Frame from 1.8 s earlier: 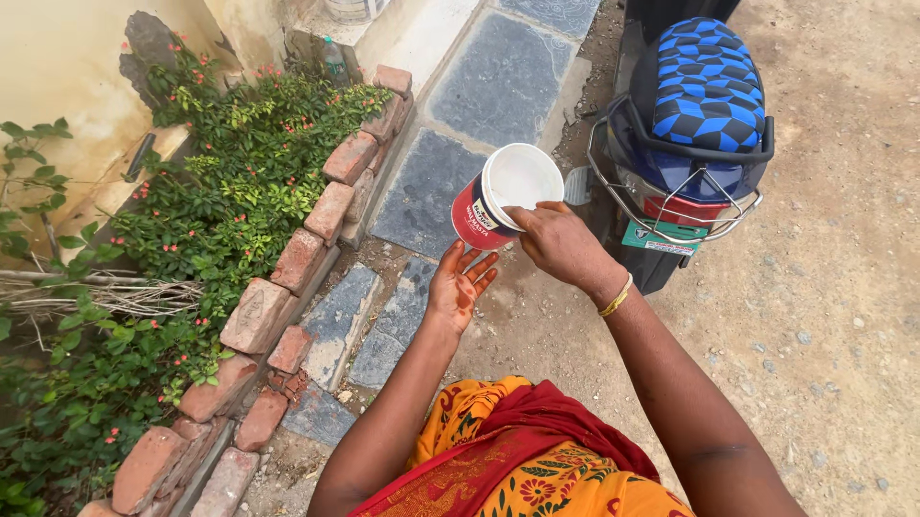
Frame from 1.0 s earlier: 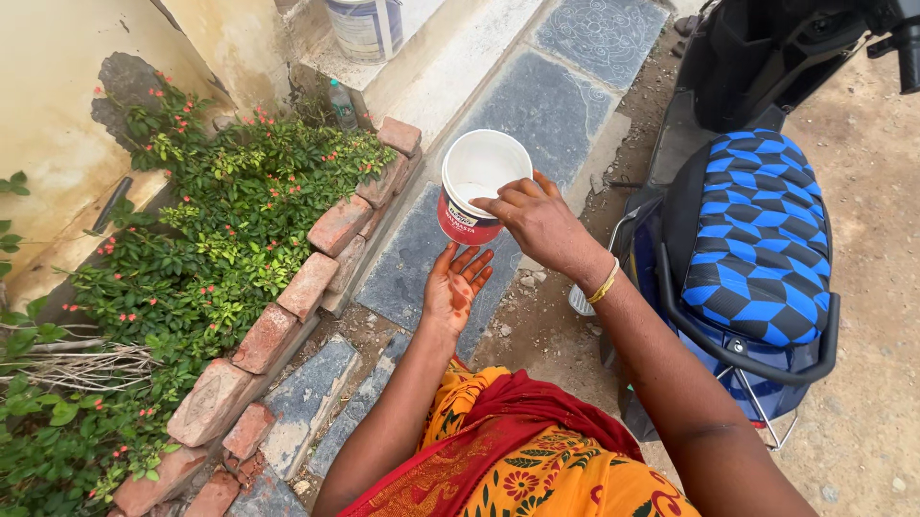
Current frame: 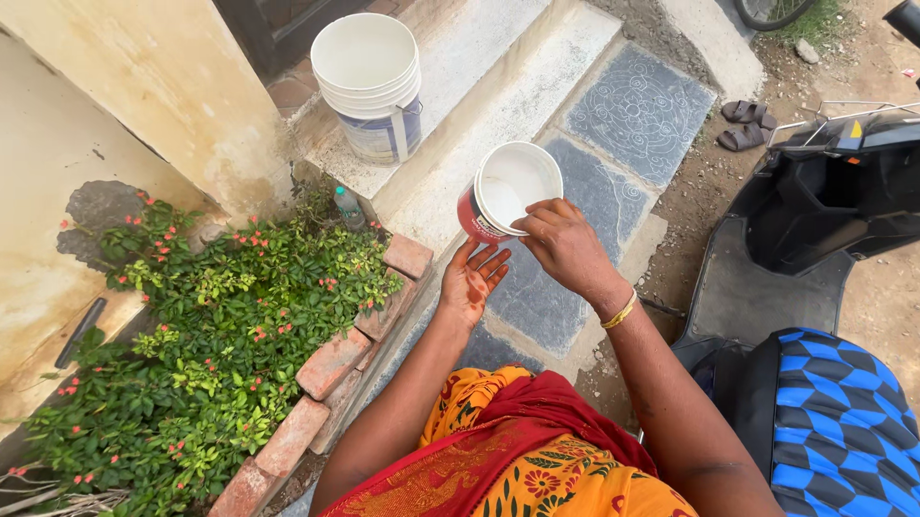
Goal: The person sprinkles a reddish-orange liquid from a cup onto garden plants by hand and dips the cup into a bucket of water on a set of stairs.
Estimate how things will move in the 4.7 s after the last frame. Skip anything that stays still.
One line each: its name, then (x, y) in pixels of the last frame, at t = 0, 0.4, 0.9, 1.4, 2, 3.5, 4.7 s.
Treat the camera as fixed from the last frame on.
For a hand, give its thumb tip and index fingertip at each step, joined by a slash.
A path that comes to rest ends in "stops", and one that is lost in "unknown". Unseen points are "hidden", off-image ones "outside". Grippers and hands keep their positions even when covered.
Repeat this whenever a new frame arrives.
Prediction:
small red and white paint cup: (509, 192) (527, 59) (451, 10) outside (371, 25) (392, 112) outside
left hand: (471, 238)/(485, 238) (489, 131)/(497, 135) (429, 88)/(439, 95) (358, 27)/(358, 42) (393, 74)/(366, 62) (382, 83)/(377, 77) (360, 56)/(362, 76)
right hand: (525, 240)/(518, 225) (547, 101)/(539, 88) (477, 44)/(468, 33) outside (384, 29)/(376, 28) (379, 129)/(378, 131) outside

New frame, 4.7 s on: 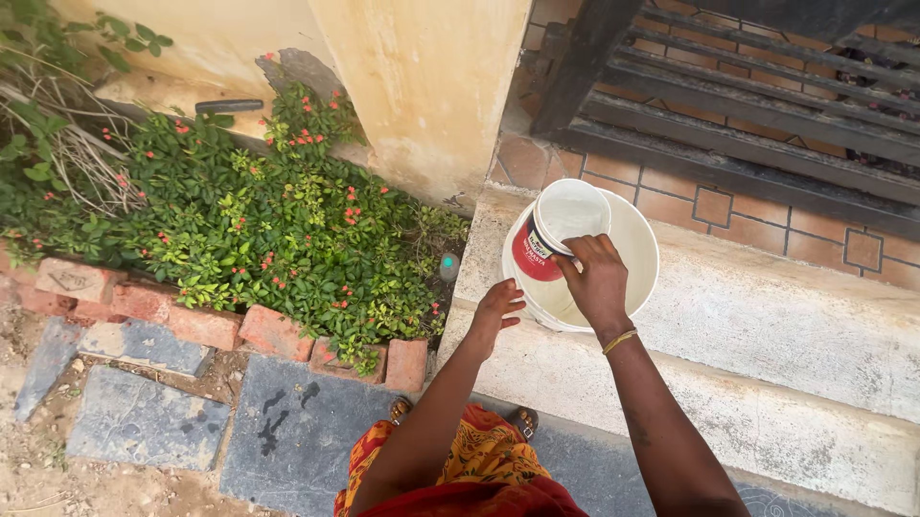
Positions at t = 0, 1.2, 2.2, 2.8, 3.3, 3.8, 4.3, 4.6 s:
small red and white paint cup: (562, 228) (151, 466) outside outside outside outside outside outside
left hand: (519, 292)/(517, 285) (110, 501)/(184, 406) outside outside outside outside outside outside
right hand: (553, 258)/(562, 246) outside outside outside outside outside outside outside

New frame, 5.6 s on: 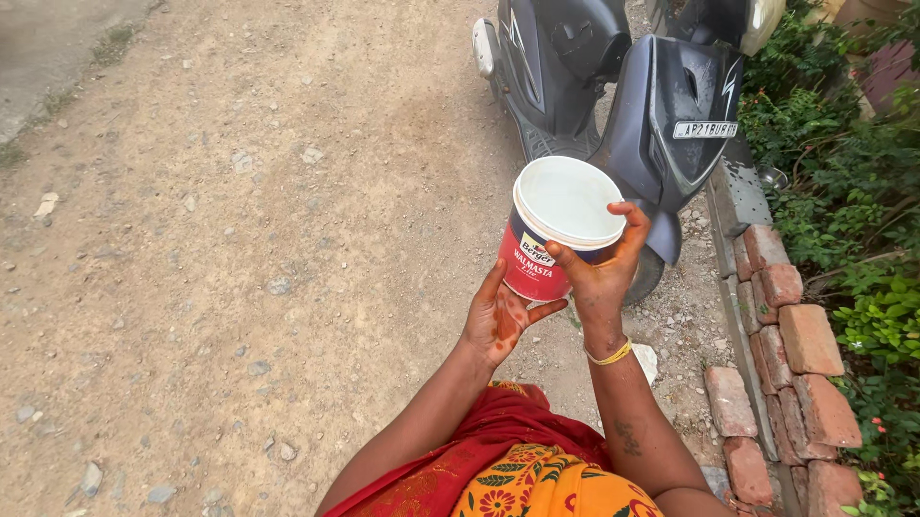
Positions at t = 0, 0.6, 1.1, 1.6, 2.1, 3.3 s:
small red and white paint cup: (559, 227) (490, 16) outside outside outside outside
left hand: (500, 258)/(532, 248) (453, 54)/(476, 61) outside outside outside outside
right hand: (547, 247)/(610, 208) (471, 20)/outside outside outside outside outside

